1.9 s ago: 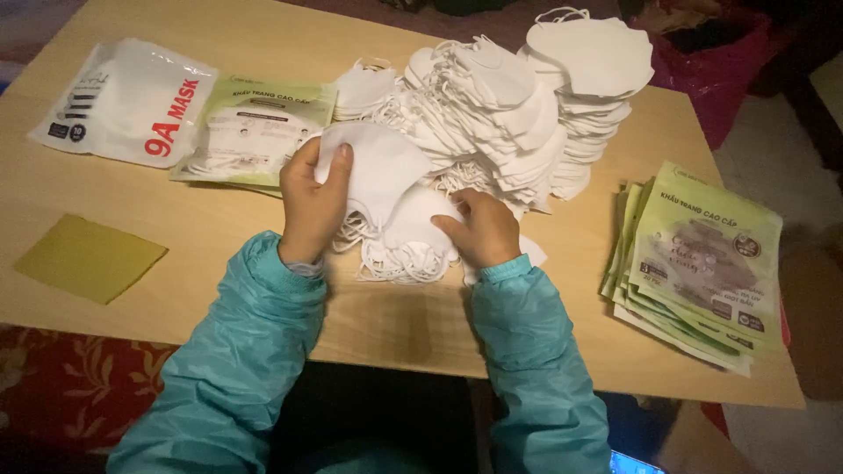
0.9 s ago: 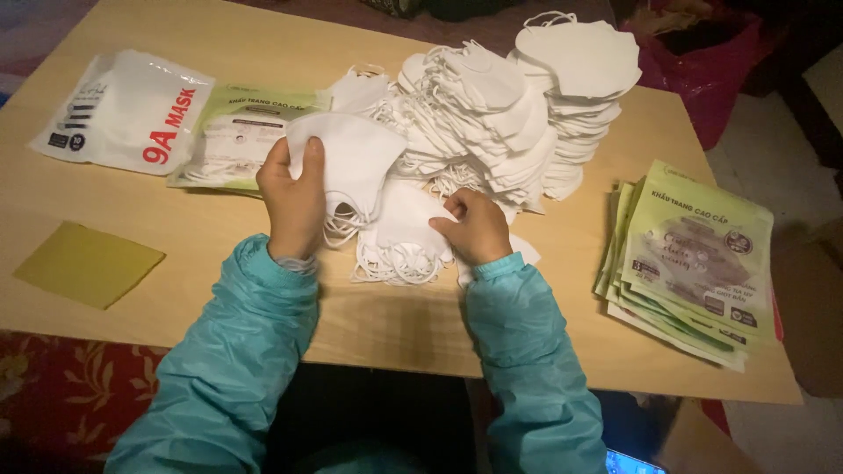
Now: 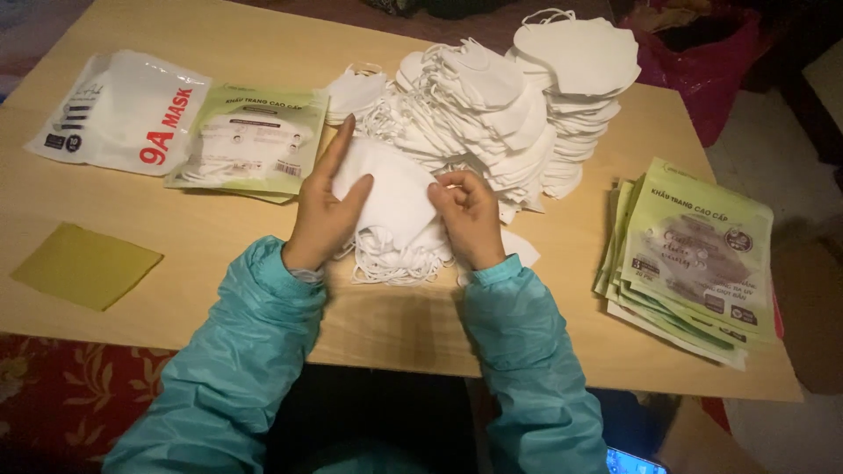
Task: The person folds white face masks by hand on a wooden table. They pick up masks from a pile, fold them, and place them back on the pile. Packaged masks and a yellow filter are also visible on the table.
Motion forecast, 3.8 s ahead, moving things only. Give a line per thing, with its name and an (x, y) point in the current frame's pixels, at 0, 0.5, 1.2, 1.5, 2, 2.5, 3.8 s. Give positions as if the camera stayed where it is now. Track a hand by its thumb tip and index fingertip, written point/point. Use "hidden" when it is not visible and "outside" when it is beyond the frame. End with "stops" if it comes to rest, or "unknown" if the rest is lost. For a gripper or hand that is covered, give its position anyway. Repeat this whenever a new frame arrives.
stack of white face masks: (385, 195) (354, 164) (384, 192) (359, 177) (347, 159) (393, 206) (393, 212)
white face mask: hidden (418, 217) (395, 194) hidden hidden hidden hidden
white face mask: hidden hidden hidden (413, 226) (448, 178) (407, 207) (401, 213)
left hand: (367, 181)/(349, 118) (319, 160)/(333, 150) (370, 172)/(371, 163) (328, 157)/(293, 107) (313, 152)/(320, 135) (368, 165)/(378, 166) (384, 181)/(376, 169)
right hand: (435, 188)/(440, 182) (445, 215)/(454, 210) (434, 191)/(441, 189) (417, 226)/(445, 205) (499, 172)/(504, 171) (455, 188)/(462, 184) (443, 195)/(452, 192)

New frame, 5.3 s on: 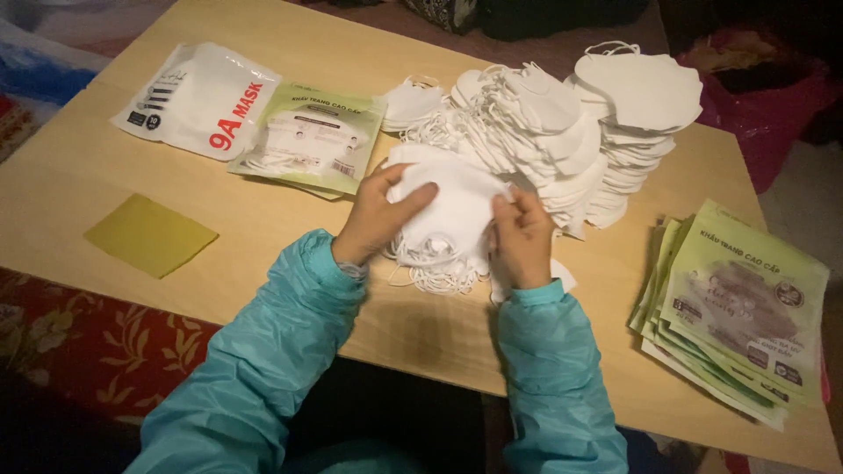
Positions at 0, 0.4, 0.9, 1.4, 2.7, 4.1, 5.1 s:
stack of white face masks: (445, 208) (450, 228) (466, 204) (476, 200) (494, 196) (523, 181) (522, 191)
white face mask: hidden hidden hidden (414, 230) (420, 203) hidden hidden
left hand: (440, 193)/(434, 172) (446, 203)/(448, 182) (451, 206)/(419, 138) (292, 416)/(276, 416) (400, 148)/(396, 137) (406, 203)/(406, 178) (323, 377)/(324, 386)
right hand: (500, 197)/(497, 194) (447, 220)/(474, 185) (480, 199)/(507, 176) (497, 201)/(518, 178) (511, 197)/(540, 179) (537, 192)/(564, 173) (548, 203)/(552, 169)

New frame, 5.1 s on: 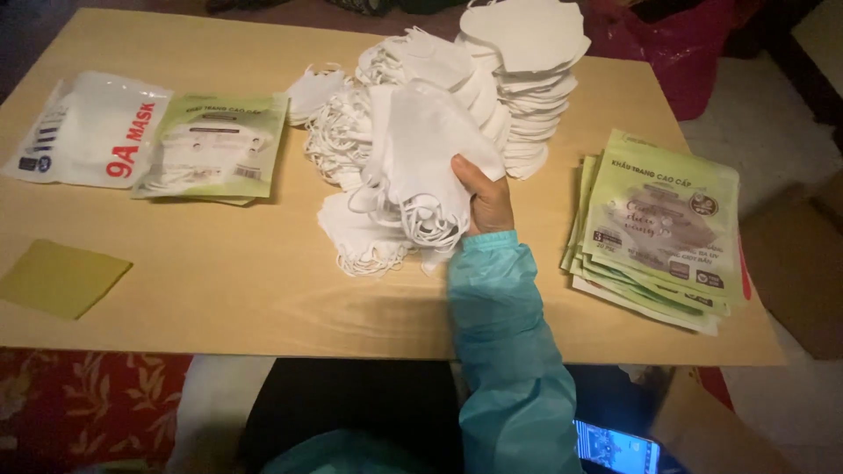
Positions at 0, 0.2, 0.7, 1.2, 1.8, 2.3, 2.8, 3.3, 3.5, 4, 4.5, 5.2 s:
stack of white face masks: (429, 155) (431, 156) (441, 155) (452, 150) (447, 165) (447, 166) (426, 176) (464, 159) (461, 163) (427, 193) (438, 195) (417, 204)
white face mask: hidden hidden hidden hidden hidden hidden hidden (369, 226) (367, 228) (363, 186) hidden hidden
left hand: (256, 377)/(263, 386) (228, 379)/(251, 370) outside/(253, 462) unknown
right hand: (454, 161)/(456, 128) (455, 163)/(457, 128) (464, 158)/(468, 124) (470, 153)/(475, 123) (469, 166)/(478, 133) (464, 165)/(477, 129) (449, 175)/(460, 137) (479, 161)/(486, 133) (475, 164)/(481, 133) (443, 187)/(450, 129) (456, 189)/(459, 145) (439, 197)/(439, 155)

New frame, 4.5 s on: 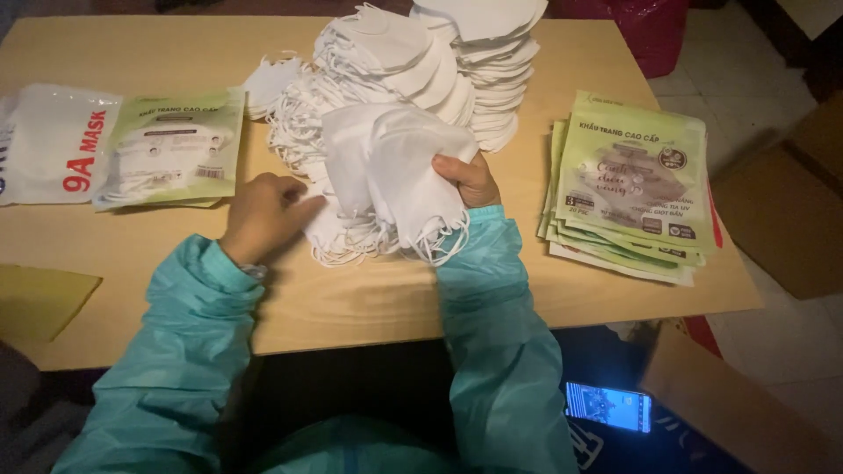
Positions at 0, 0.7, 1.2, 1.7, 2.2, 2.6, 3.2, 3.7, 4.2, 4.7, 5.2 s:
stack of white face masks: (408, 174) (388, 185) (368, 172) (359, 177) (342, 176) (344, 186) (322, 163) (309, 160) (301, 158) (335, 181) (312, 166)
white face mask: hidden hidden hidden hidden (424, 215) (447, 201) hidden hidden hidden hidden hidden
left hand: (322, 198)/(307, 194) (310, 164)/(304, 156) (314, 170)/(279, 111) (349, 184)/(336, 139) (317, 180)/(316, 159) (325, 185)/(328, 173) (297, 155)/(302, 151) (277, 153)/(278, 152) (272, 153)/(274, 149) (308, 162)/(318, 167) (288, 158)/(279, 141)
right hand: (425, 166)/(424, 120) (409, 176)/(404, 133) (388, 162)/(392, 124) (374, 158)/(382, 130) (428, 199)/(455, 189) (458, 192)/(468, 187) (417, 145)/(419, 142) (374, 200)/(385, 180) (391, 184)/(394, 171) (412, 159)/(422, 143) (404, 163)/(408, 156)

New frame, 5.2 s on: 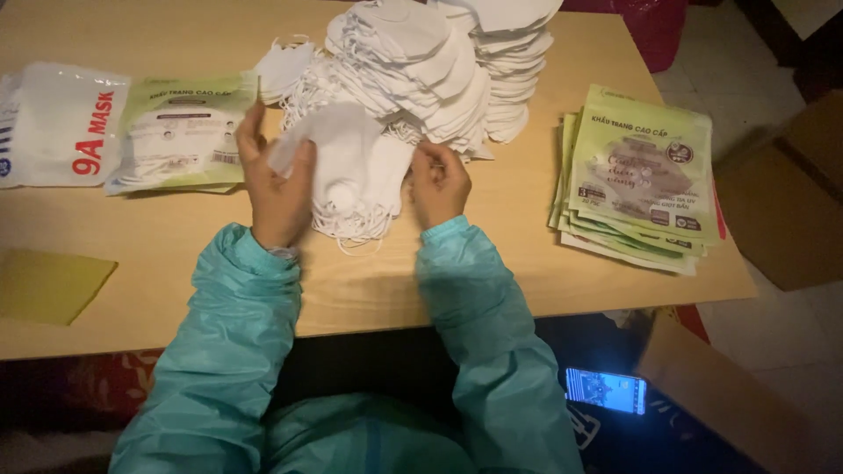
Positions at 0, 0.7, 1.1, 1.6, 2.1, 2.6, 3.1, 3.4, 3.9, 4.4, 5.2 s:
stack of white face masks: (329, 155) (263, 128) (345, 172) (324, 160) (293, 145) (314, 164) (344, 176) (345, 176) (314, 160) (345, 182) (294, 140)
white face mask: (387, 171) (377, 136) (353, 169) hidden hidden hidden hidden hidden hidden hidden hidden
white face mask: hidden hidden hidden (389, 176) (384, 168) (388, 155) (354, 172) hidden hidden hidden hidden
white face mask: hidden hidden hidden hidden hidden hidden hidden hidden (381, 145) (353, 176) hidden
left hand: (306, 147)/(297, 129) (249, 130)/(204, 119) (291, 142)/(291, 109) (293, 152)/(305, 139) (262, 147)/(266, 124) (295, 142)/(304, 137) (323, 149)/(319, 151) (294, 142)/(296, 165) (264, 134)/(281, 155) (326, 162)/(280, 96) (260, 133)/(258, 116)
right hand: (417, 154)/(421, 147) (419, 149)/(425, 146) (394, 161)/(402, 146) (386, 174)/(414, 145) (425, 149)/(428, 129) (440, 140)/(435, 142) (398, 156)/(398, 142) (409, 154)/(408, 149) (434, 144)/(430, 137) (399, 154)/(393, 146) (429, 142)/(436, 138)

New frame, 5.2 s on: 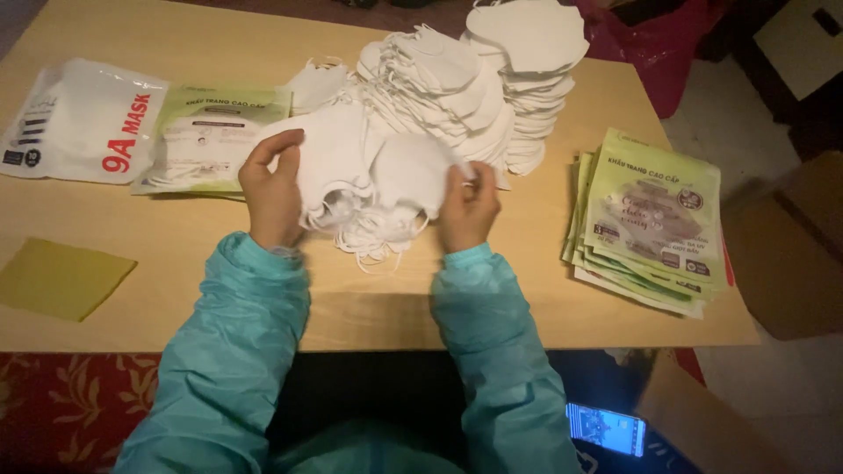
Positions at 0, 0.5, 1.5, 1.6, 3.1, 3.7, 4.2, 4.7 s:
stack of white face masks: (327, 158) (349, 171) (339, 174) (354, 185) (317, 156) (313, 154) (342, 175) (324, 159)
white face mask: (415, 174) (362, 174) hidden hidden hidden hidden hidden hidden
white face mask: hidden hidden hidden hidden (390, 189) (438, 140) (352, 167) hidden
left hand: (295, 148)/(297, 133) (326, 154)/(318, 130) (303, 140)/(317, 143) (331, 159)/(334, 158) (283, 147)/(285, 133) (279, 146)/(282, 131) (317, 150)/(314, 145) (287, 137)/(288, 136)
right hand: (455, 171)/(461, 168) (398, 165)/(406, 158) (405, 164)/(424, 141) (383, 176)/(401, 144) (401, 197)/(425, 169) (487, 159)/(486, 152) (411, 172)/(416, 160) (413, 181)/(419, 179)

